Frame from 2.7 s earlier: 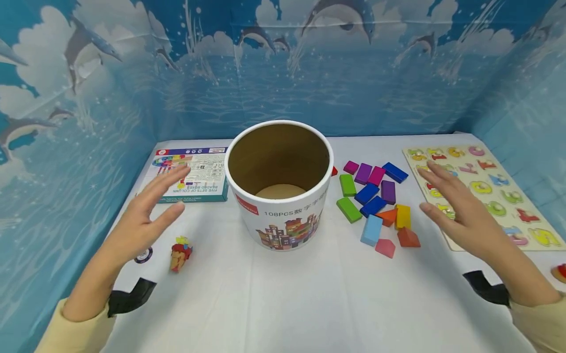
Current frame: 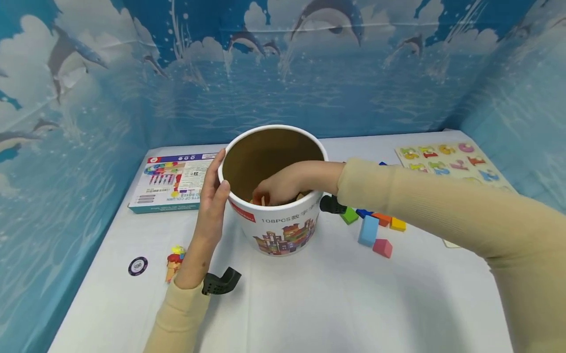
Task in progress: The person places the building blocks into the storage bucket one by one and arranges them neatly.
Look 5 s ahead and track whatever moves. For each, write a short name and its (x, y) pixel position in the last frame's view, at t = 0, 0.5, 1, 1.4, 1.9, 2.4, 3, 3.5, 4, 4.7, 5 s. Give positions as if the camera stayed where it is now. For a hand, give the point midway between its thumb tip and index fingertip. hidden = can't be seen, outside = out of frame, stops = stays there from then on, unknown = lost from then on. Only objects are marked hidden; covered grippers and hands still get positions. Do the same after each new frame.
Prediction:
light blue block: (369, 230) (369, 230) (369, 230) (363, 232) (322, 154) (253, 182) (272, 200) stops
pink house-shaped block: (382, 248) (382, 248) (382, 248) (382, 248) (382, 248) (382, 248) (382, 248) (382, 248) (382, 246) (328, 167) (267, 168)
right hand: (270, 214) (286, 181) (385, 220) (371, 231) (335, 155) (258, 178) (257, 179) (402, 190) (386, 245) (340, 169) (276, 168)

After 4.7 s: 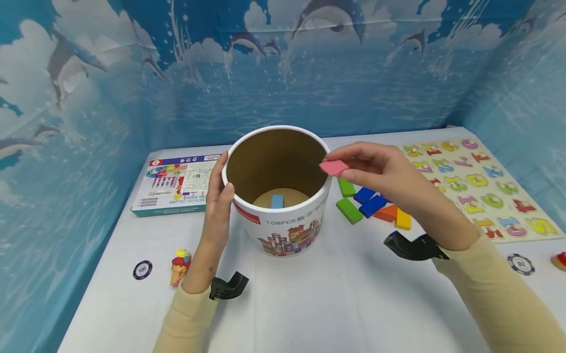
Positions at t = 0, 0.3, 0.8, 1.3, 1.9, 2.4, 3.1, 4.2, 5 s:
pink house-shaped block: (333, 168) (271, 170) (277, 196) hidden hidden hidden hidden hidden hidden
orange triangular block: (386, 213) (386, 213) (386, 213) (386, 213) (385, 213) (373, 196) (263, 162) hidden hidden
right hand: (344, 169) (280, 169) (276, 186) (355, 153) (395, 211) (384, 193) (275, 152) (280, 170) (410, 204)

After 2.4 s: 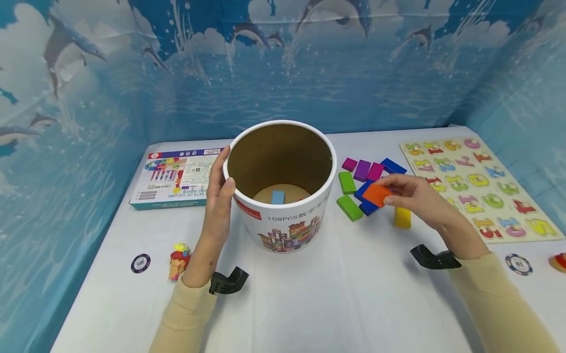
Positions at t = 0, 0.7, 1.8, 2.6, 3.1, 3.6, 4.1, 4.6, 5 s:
orange triangular block: (377, 194) (269, 156) hidden hidden hidden hidden hidden hidden hidden
yellow block: (402, 217) (402, 217) (402, 217) (403, 215) (401, 215) (391, 176) (280, 148) (272, 179) hidden
right hand: (387, 191) (278, 147) (283, 166) (412, 203) (407, 211) (399, 165) (285, 133) (274, 170) (288, 138)

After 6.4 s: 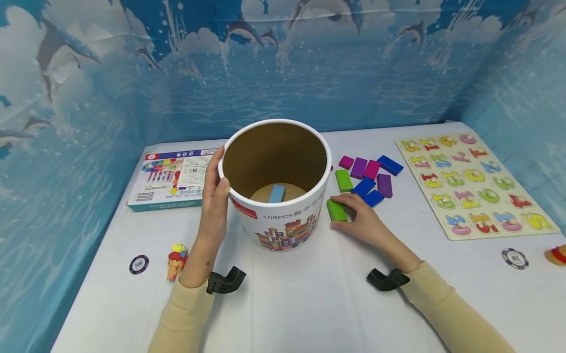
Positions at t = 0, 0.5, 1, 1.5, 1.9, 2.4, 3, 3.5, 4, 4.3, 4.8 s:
green block: (337, 211) (355, 175) (285, 131) (262, 160) (266, 171) hidden hidden hidden hidden hidden hidden
dark blue block: (373, 198) (373, 198) (373, 198) (373, 198) (373, 198) (373, 198) (368, 203) (368, 202) (363, 214) (362, 212) (323, 143)
right hand: (340, 211) (361, 172) (296, 128) (265, 163) (269, 172) (322, 126) (378, 199) (378, 203) (372, 214) (374, 203) (341, 138)

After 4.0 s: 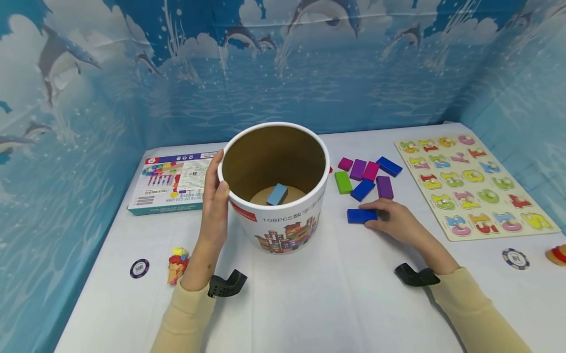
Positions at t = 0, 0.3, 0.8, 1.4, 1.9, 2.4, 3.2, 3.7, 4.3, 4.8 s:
dark blue block: (362, 216) (361, 213) (320, 145) (256, 159) (261, 184) (256, 200) stops
dark purple block: (385, 187) (385, 187) (385, 187) (385, 187) (385, 187) (385, 187) (380, 188) (382, 188) (364, 143) (263, 134)
right hand: (371, 215) (373, 204) (338, 140) (271, 152) (271, 173) (330, 129) (386, 185) (391, 185) (377, 142) (278, 130)

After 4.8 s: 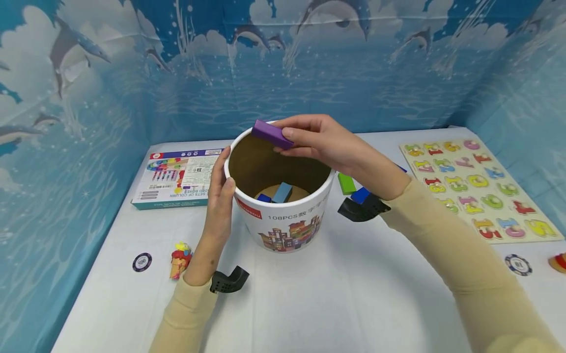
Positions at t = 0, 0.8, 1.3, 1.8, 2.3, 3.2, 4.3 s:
dark purple block: (272, 134) (264, 196) hidden hidden hidden hidden hidden
dark blue block: (360, 195) (360, 195) (360, 195) (364, 202) (364, 210) (281, 143) hidden
right hand: (287, 131) (273, 175) (362, 147) (373, 200) (378, 201) (304, 134) (313, 123)

